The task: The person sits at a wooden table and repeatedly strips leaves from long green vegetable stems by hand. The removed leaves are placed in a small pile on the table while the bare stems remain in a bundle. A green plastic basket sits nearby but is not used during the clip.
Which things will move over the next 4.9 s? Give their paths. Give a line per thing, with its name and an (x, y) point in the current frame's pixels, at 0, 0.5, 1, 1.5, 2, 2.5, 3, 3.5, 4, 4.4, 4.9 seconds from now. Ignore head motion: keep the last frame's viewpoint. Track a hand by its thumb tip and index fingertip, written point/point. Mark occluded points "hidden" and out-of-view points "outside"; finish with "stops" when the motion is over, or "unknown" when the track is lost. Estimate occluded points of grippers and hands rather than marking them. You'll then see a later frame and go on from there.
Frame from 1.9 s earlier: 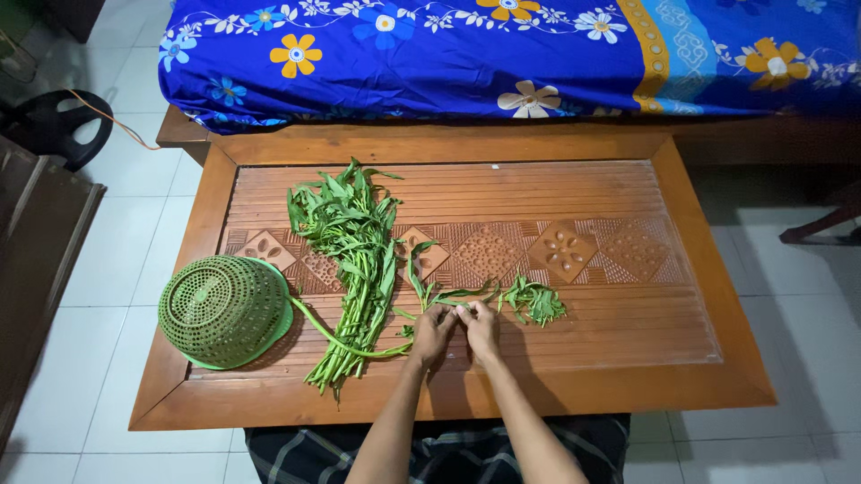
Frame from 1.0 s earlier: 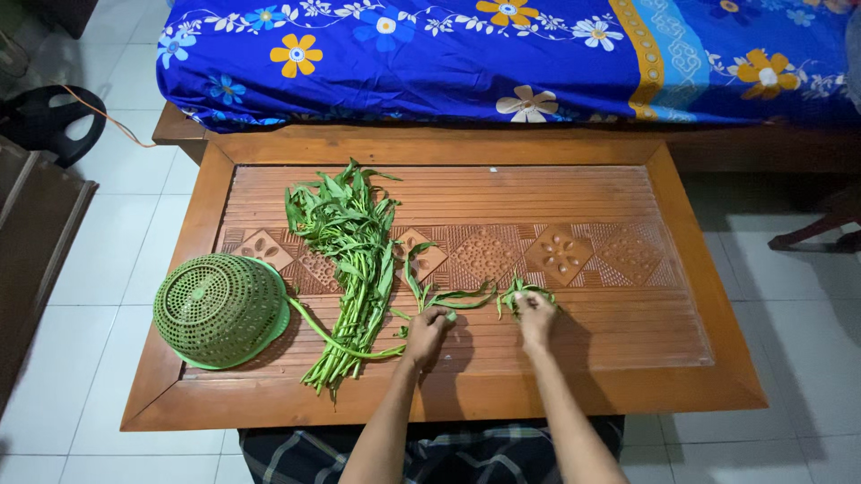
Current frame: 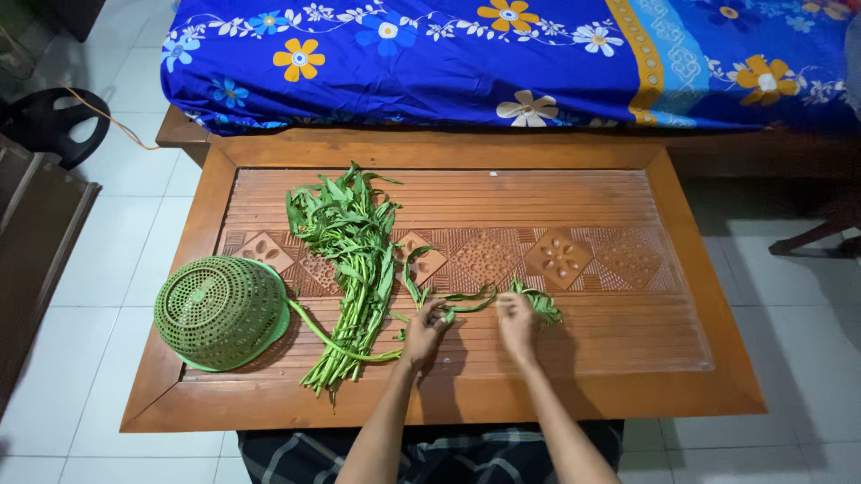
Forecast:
left hand: (449, 318)/(449, 301) (449, 321)/(452, 317) (449, 320)/(450, 323) (448, 321)/(443, 318) (444, 323)/(446, 325) (439, 328)/(445, 307) (441, 328)/(442, 305) (447, 326)/(448, 323) stops
right hand: (498, 300)/(498, 294) (462, 310)/(460, 310) (455, 315)/(453, 320) (453, 315)/(458, 315) (483, 308)/(478, 305) (534, 303)/(533, 303) (449, 322)/(451, 312) (451, 325)/(452, 321) (452, 323)/(457, 322) (454, 323)/(458, 322) (518, 305)/(521, 300)

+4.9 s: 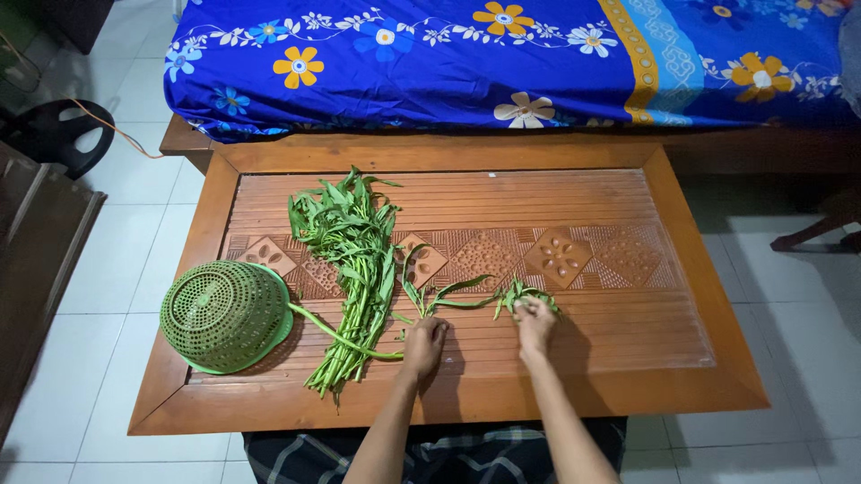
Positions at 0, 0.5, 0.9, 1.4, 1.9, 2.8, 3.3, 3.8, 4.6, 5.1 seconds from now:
long leafy water spinach stem: (410, 348) (408, 348) (408, 346) (409, 344) (415, 330) stops
left hand: (443, 325)/(446, 325) (436, 326)/(446, 319) (439, 331)/(435, 295) (443, 325)/(440, 317) (444, 322)/(444, 316) (449, 329)/(444, 326) (449, 329)/(443, 325) (447, 330)/(447, 324) (436, 336)/(441, 318) (427, 331)/(432, 315)
right hand: (518, 305)/(521, 300) (531, 302)/(533, 301) (461, 320)/(463, 309) (448, 331)/(447, 324) (463, 315)/(462, 313) (450, 322)/(454, 322) (451, 325)/(455, 324) (512, 304)/(519, 303) (439, 334)/(440, 320) (449, 330)/(443, 320)

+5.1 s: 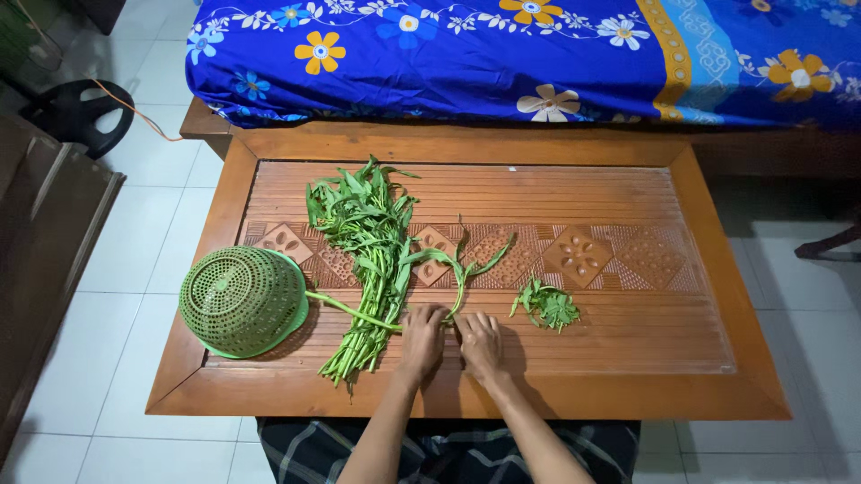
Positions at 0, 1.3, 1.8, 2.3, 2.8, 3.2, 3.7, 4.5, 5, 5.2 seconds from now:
long leafy water spinach stem: (424, 328) (425, 333) (425, 331) (438, 334) (439, 332) (441, 330) stops
right hand: (463, 328)/(458, 318) (478, 309)/(477, 306) (460, 320)/(457, 315) (464, 313)/(467, 312) (473, 308)/(474, 310) (466, 301)/(466, 297) (469, 314)/(455, 307) (457, 313)/(459, 308) (540, 295)/(539, 289) (537, 303)/(531, 291)

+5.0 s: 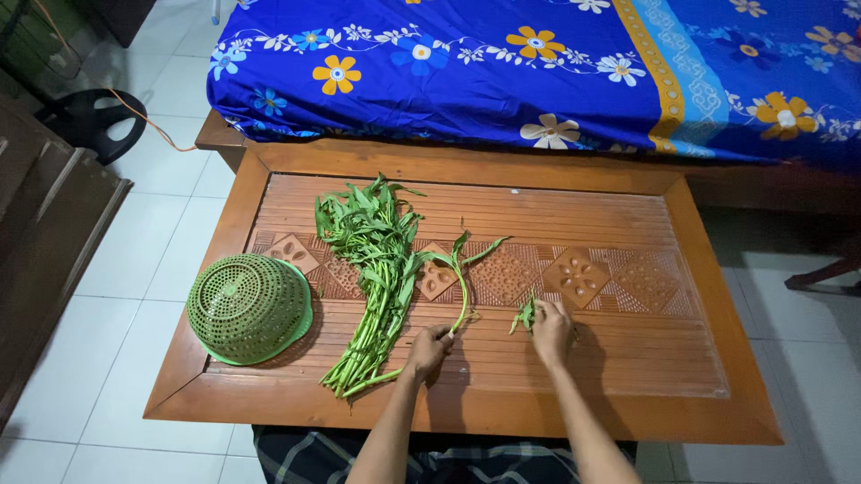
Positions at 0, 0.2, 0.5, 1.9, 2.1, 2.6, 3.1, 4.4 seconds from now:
long leafy water spinach stem: (444, 339) (443, 339) (446, 340) (447, 337) (446, 336) (446, 338) (448, 337) (413, 327)
left hand: (453, 333)/(457, 330) (453, 333)/(457, 330) (454, 336)/(460, 331) (454, 326)/(460, 333) (452, 326)/(459, 333) (452, 328)/(456, 335) (455, 329)/(460, 329) (420, 326)/(427, 316)
right hand: (537, 310)/(536, 304) (534, 318)/(528, 306) (475, 328)/(472, 314) (473, 324)/(471, 322) (479, 321)/(476, 317) (461, 324)/(462, 322) stops

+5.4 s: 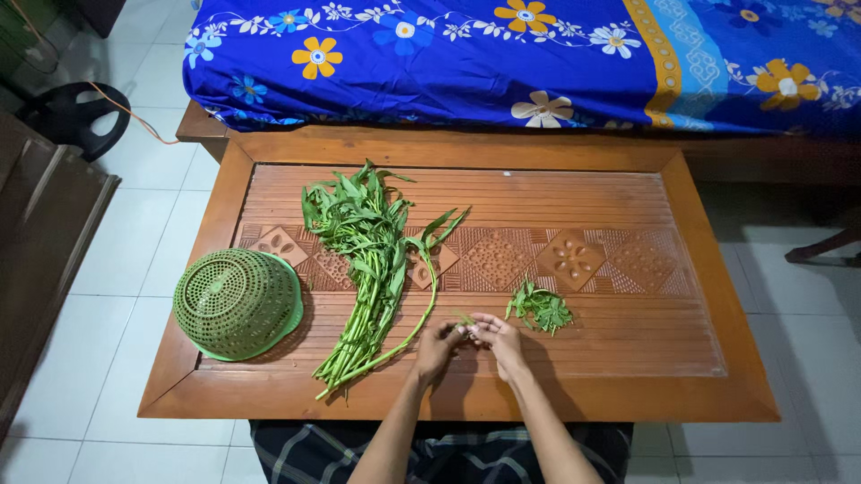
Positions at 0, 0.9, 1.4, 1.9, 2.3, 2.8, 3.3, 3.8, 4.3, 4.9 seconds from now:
left hand: (462, 329)/(467, 326) (464, 328)/(465, 332) (460, 325)/(463, 331) (462, 327)/(458, 334) (458, 325)/(461, 332) (457, 324)/(462, 328) (456, 327)/(460, 329) (459, 343)/(459, 318) stops
right hand: (475, 329)/(471, 317) (469, 333)/(468, 327) (533, 302)/(533, 288) (472, 335)/(469, 322) (474, 329)/(473, 325) (467, 327)/(466, 325) (484, 317)/(483, 316) (532, 310)/(533, 308) (479, 325)/(471, 317) (501, 313)/(495, 304)

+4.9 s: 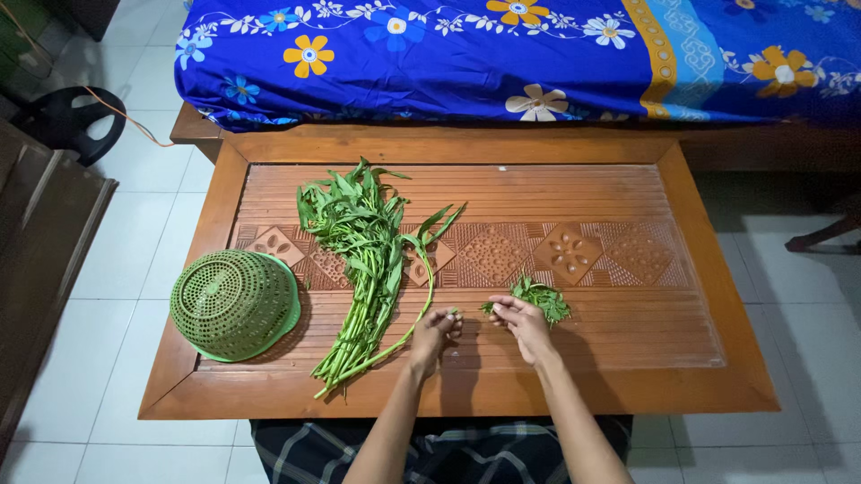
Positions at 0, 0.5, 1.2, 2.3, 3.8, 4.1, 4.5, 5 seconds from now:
long leafy water spinach stem: (418, 323) (418, 323) (418, 323) (418, 323) (418, 323) (419, 320) (424, 320) (458, 333)
small green leaf sprig: (453, 321) (463, 323) (466, 321) (470, 329) hidden hidden hidden hidden
left hand: (452, 317)/(457, 310) (457, 328)/(459, 303) (465, 330)/(466, 301) (470, 326)/(467, 305) (454, 320)/(457, 310) (421, 326)/(420, 307) (422, 323)/(424, 307) (453, 340)/(458, 331)
right hand: (497, 309)/(491, 300) (531, 300)/(528, 294) (474, 329)/(472, 322) (536, 299)/(535, 296) (517, 289)/(520, 278) (539, 300)/(538, 296) (535, 301)/(544, 289) (475, 299)/(472, 291)

